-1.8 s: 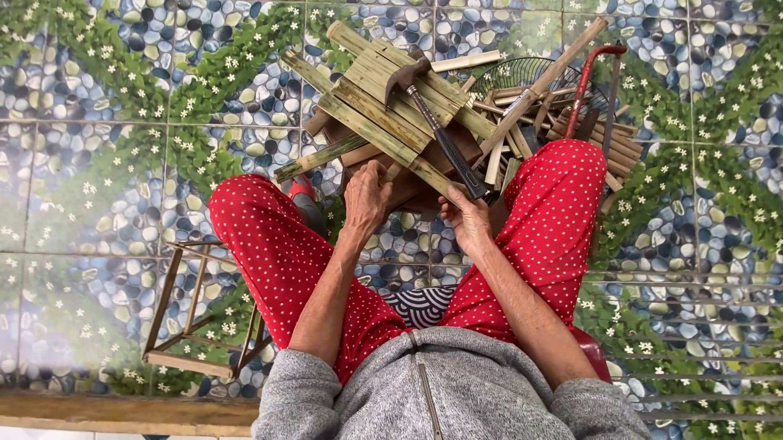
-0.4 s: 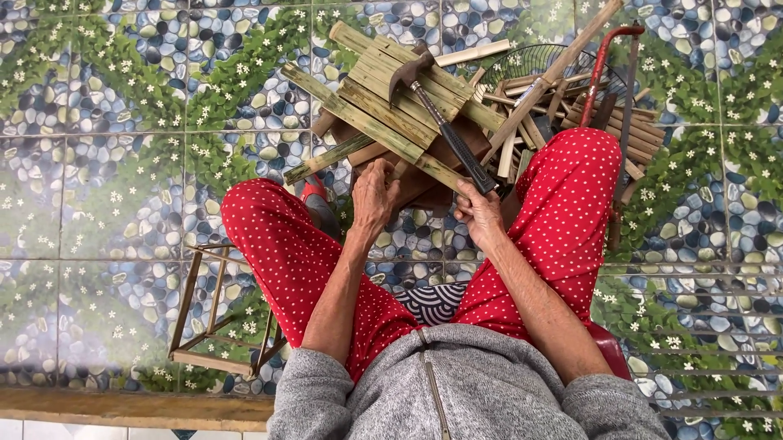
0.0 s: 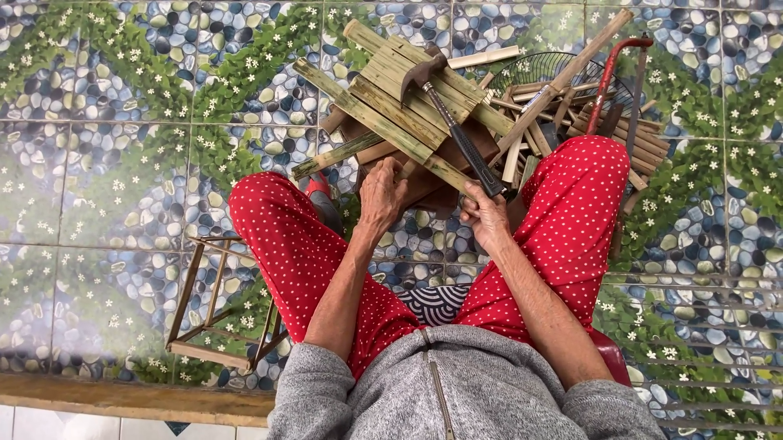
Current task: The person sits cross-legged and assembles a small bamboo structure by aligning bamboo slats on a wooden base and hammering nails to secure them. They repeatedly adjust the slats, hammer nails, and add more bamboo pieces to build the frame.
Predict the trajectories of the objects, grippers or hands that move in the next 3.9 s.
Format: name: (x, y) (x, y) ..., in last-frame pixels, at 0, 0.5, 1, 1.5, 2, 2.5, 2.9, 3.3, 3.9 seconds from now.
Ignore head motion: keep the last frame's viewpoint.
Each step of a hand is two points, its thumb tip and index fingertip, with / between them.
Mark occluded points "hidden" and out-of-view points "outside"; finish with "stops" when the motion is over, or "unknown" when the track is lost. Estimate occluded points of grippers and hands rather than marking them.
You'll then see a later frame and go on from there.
left hand: (405, 184)/(400, 172) (399, 166)/(392, 157) (383, 141)/(385, 127) (385, 142)/(384, 126) (352, 104)/(350, 95) (347, 98)/(342, 84) (348, 99)/(341, 83) (350, 98)/(342, 83) (352, 94)/(340, 72)
right hand: (464, 184)/(466, 182) (465, 184)/(467, 183) (465, 184)/(467, 183) (464, 183)/(466, 180) (467, 183)/(467, 186) (434, 200)/(434, 180) (429, 169)/(436, 143) (426, 170)/(432, 144) (434, 156)/(433, 135)

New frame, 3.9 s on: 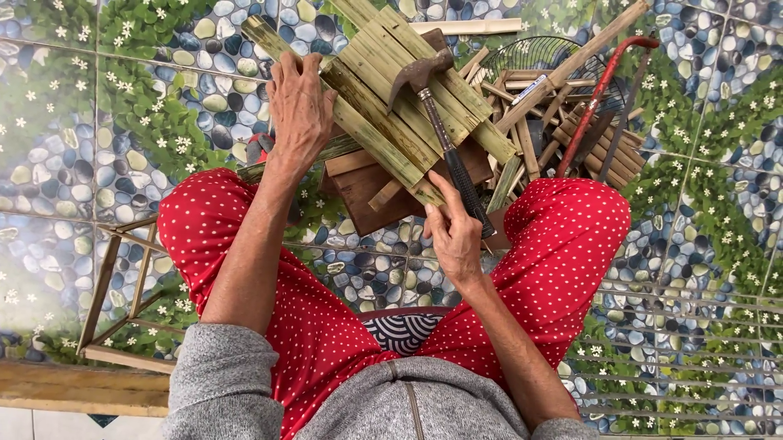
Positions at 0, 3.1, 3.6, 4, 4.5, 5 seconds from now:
right hand: (430, 206)/(432, 178) (501, 261)/(502, 258) (503, 262)/(505, 263) (537, 260)/(541, 249) (494, 156)/(501, 146) (415, 165)/(414, 159)

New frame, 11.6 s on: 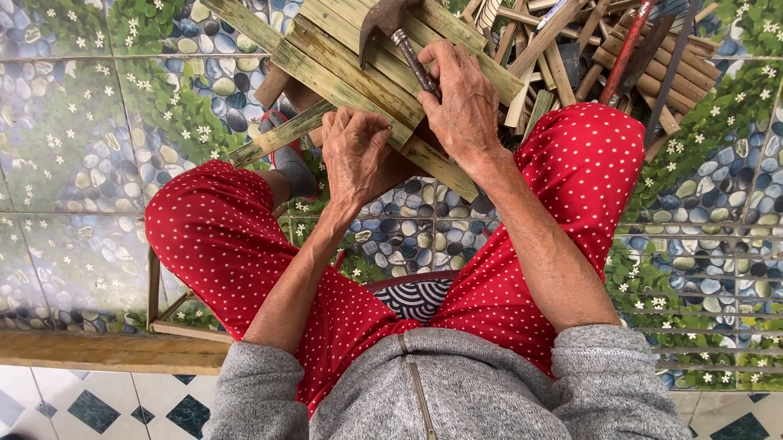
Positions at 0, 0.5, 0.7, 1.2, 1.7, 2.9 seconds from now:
claw hammer with black grip: (425, 78) (424, 75) (424, 74) (424, 76) (441, 91) (415, 87)
right hand: (420, 98)/(424, 63) (425, 88)/(424, 58) (426, 85)/(422, 60) (426, 86)/(422, 61) (413, 73)/(425, 64) (408, 91)/(411, 82)

